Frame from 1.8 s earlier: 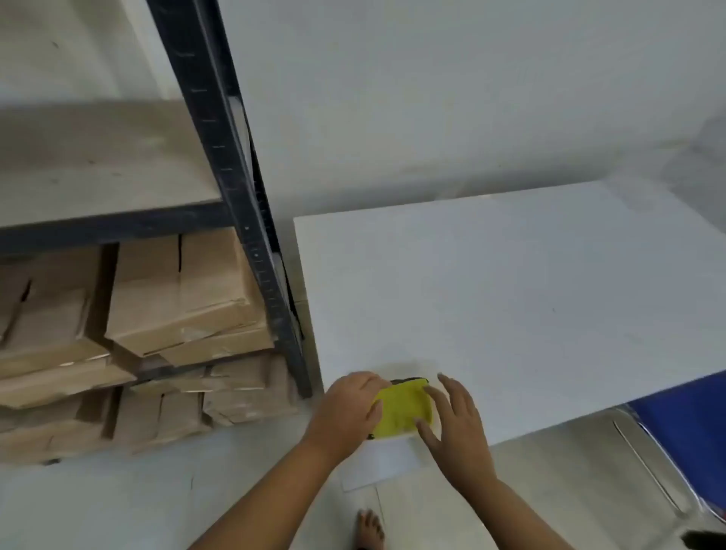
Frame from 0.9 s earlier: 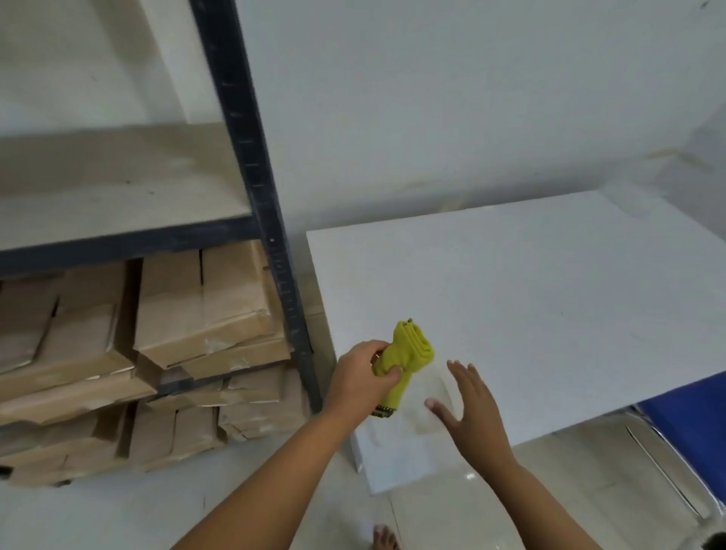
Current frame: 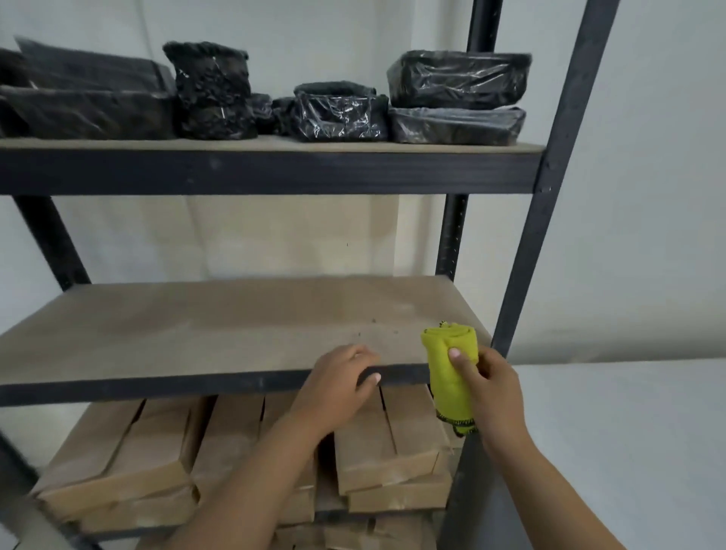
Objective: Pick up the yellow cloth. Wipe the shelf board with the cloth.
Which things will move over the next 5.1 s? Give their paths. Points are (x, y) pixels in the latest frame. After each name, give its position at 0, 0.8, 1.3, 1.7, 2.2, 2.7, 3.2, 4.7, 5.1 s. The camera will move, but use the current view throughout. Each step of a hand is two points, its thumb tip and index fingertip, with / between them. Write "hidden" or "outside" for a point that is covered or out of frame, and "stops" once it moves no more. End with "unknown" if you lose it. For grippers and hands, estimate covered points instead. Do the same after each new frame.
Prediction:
yellow cloth with dark edging: (453, 376) (424, 342) (423, 336) (446, 349) (454, 344) (463, 336) (466, 333) (474, 345) (476, 341)
left hand: (379, 372)/(382, 351) (375, 342)/(380, 327) (395, 332)/(402, 315) (446, 336)/(445, 308) (465, 358)/(453, 319) (466, 347)/(479, 326) (469, 336)/(475, 316) (471, 345)/(487, 349) (474, 343)/(492, 336)
right hand: (453, 349)/(452, 356) (418, 360)/(423, 338) (421, 342)/(426, 322) (494, 346)/(489, 335) (482, 340)/(509, 309) (482, 340)/(517, 303) (491, 312)/(523, 272) (494, 316)/(527, 268) (494, 317)/(529, 269)

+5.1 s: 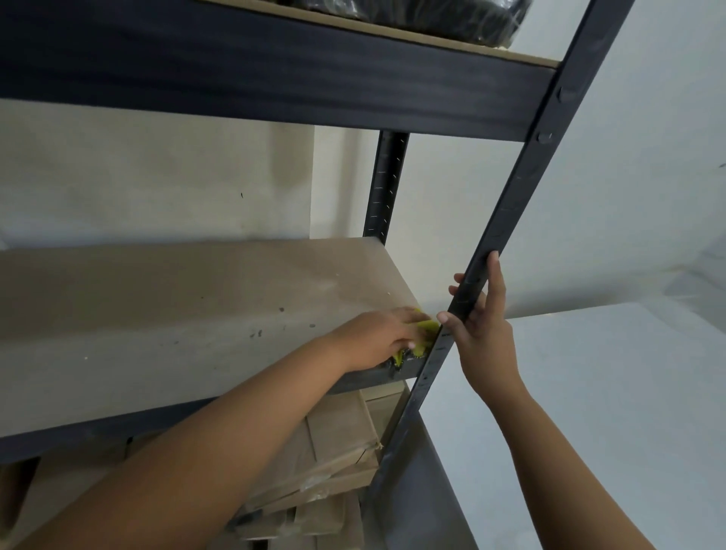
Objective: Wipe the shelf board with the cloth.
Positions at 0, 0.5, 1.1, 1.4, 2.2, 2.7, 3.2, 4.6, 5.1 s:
yellow cloth with dark edging: (415, 338) (407, 343) (357, 266) (379, 294) (372, 273) (363, 320) (343, 308) (316, 283) (346, 247)
left hand: (412, 339)/(434, 328) (403, 343)/(424, 338) (351, 264)/(361, 256) (368, 292)/(386, 282) (373, 275)/(377, 260) (361, 320)/(373, 294) (273, 315)/(283, 296) (237, 329)/(238, 300) (233, 329)/(232, 300)
right hand: (441, 311)/(492, 253) (440, 310)/(491, 252) (438, 310)/(491, 250) (439, 309)/(491, 249) (439, 305)/(491, 247) (436, 319)/(479, 275) (323, 303)/(353, 281) (311, 279)/(305, 263) (338, 242)/(341, 229)

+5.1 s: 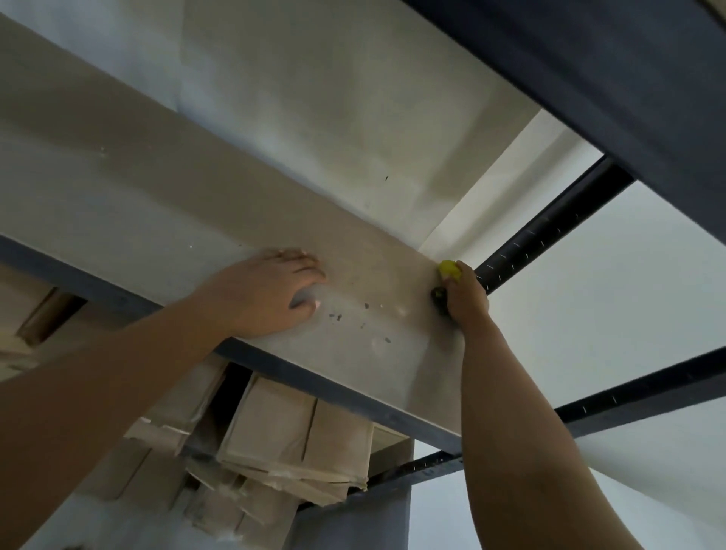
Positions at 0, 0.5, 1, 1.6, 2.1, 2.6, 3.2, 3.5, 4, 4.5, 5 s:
yellow cloth with dark edging: (448, 281) (383, 295) (402, 257) (421, 268) (431, 317) (458, 288) (408, 328) (436, 366) (405, 380) (349, 330) (416, 332)
left hand: (318, 299)/(329, 270) (317, 303)/(327, 276) (296, 289)/(310, 260) (295, 290)/(309, 260) (293, 289)/(308, 260) (298, 284)/(313, 255) (288, 291)/(304, 265) (262, 288)/(288, 264) (262, 283)/(287, 263) (265, 285)/(287, 265) (240, 271)/(265, 249)
right hand: (446, 273)/(453, 261) (382, 291)/(378, 270) (397, 250)/(402, 235) (413, 265)/(412, 249) (429, 312)/(429, 297) (457, 274)/(466, 274) (408, 319)/(414, 307) (438, 362)/(448, 354) (407, 367)/(415, 359) (345, 324)/(360, 312) (419, 319)/(431, 311)

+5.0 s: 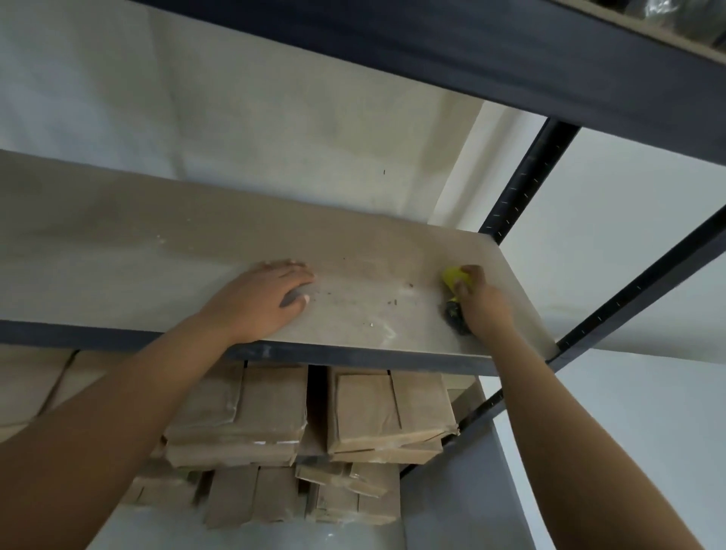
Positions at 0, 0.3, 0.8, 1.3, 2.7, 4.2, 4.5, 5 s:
yellow cloth with dark edging: (457, 291) (358, 299) (427, 282) (339, 304) (346, 312) (458, 318) (490, 327) (409, 292)
left hand: (308, 293)/(316, 269) (309, 289)/(315, 266) (294, 289)/(302, 262) (283, 278)/(294, 261) (277, 284)/(290, 265) (346, 300)/(348, 275) (318, 295)/(323, 271) (279, 281)/(284, 253)
right hand: (457, 280)/(463, 270) (355, 292)/(356, 273) (424, 273)/(432, 263) (337, 295)/(335, 276) (346, 303)/(354, 290) (457, 309)/(455, 291) (484, 310)/(480, 303) (405, 283)/(404, 270)

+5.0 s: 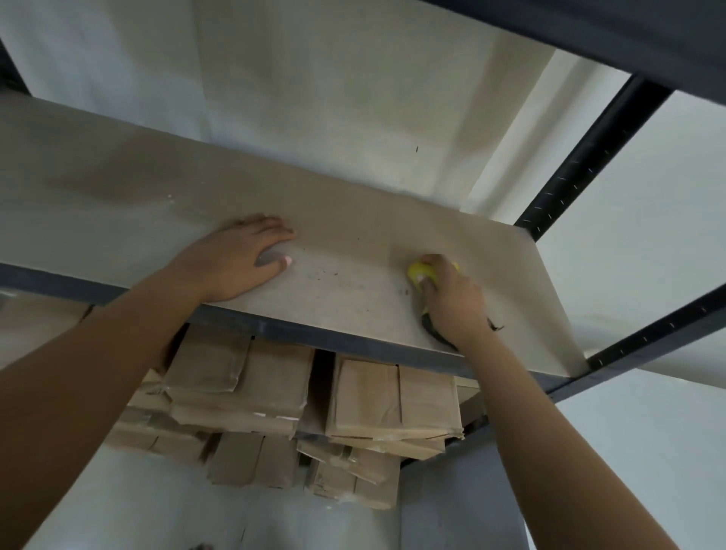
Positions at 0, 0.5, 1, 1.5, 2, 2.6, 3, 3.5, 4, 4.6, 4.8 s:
yellow cloth with dark edging: (427, 284) (462, 266) (326, 283) (435, 249) (408, 214) (335, 269) (367, 227) (356, 262) (359, 290) (370, 277) (294, 267)
left hand: (288, 257)/(297, 228) (281, 264)/(292, 232) (278, 254)/(288, 228) (274, 248)/(282, 222) (275, 245)/(284, 217) (272, 247)/(278, 221) (271, 244)/(276, 218) (265, 254)/(278, 229) (208, 259)/(233, 227) (162, 314)/(198, 236) (169, 312)/(204, 234)
right hand: (423, 274)/(425, 259) (461, 245)/(464, 227) (314, 269)/(316, 246) (423, 247)/(442, 228) (405, 204)/(414, 191) (328, 266)/(314, 253) (363, 216)/(367, 204) (351, 255)/(346, 238) (363, 288)/(370, 270) (374, 260)/(382, 248) (292, 250)/(299, 232)

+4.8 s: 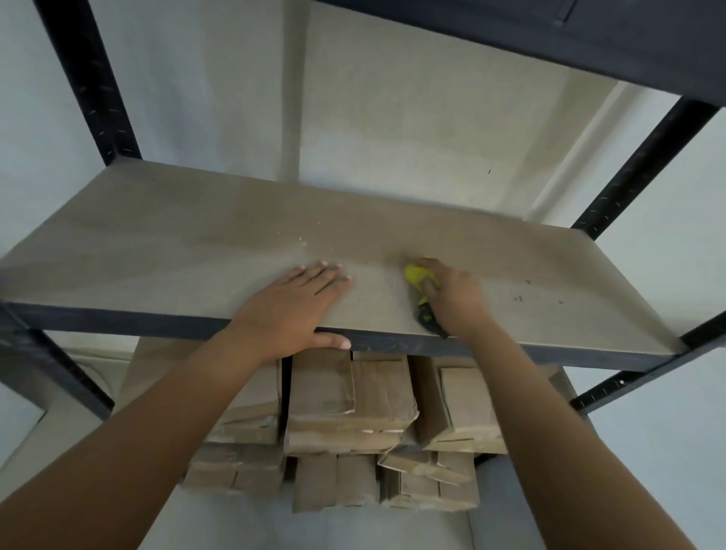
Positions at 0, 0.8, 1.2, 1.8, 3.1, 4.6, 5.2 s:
yellow cloth with dark edging: (422, 289) (384, 290) (421, 291) (430, 238) (356, 252) (335, 199) (345, 209)
left hand: (351, 342)/(353, 269) (321, 336)/(313, 275) (310, 312)/(317, 271) (308, 268)/(302, 232) (298, 264)/(297, 234) (294, 260)/(289, 233) (236, 255)/(234, 229)
right hand: (423, 274)/(419, 257) (383, 293)/(381, 274) (428, 269)/(420, 256) (433, 236)/(445, 224) (352, 251)/(338, 234) (334, 188)/(328, 180) (343, 204)/(335, 202)

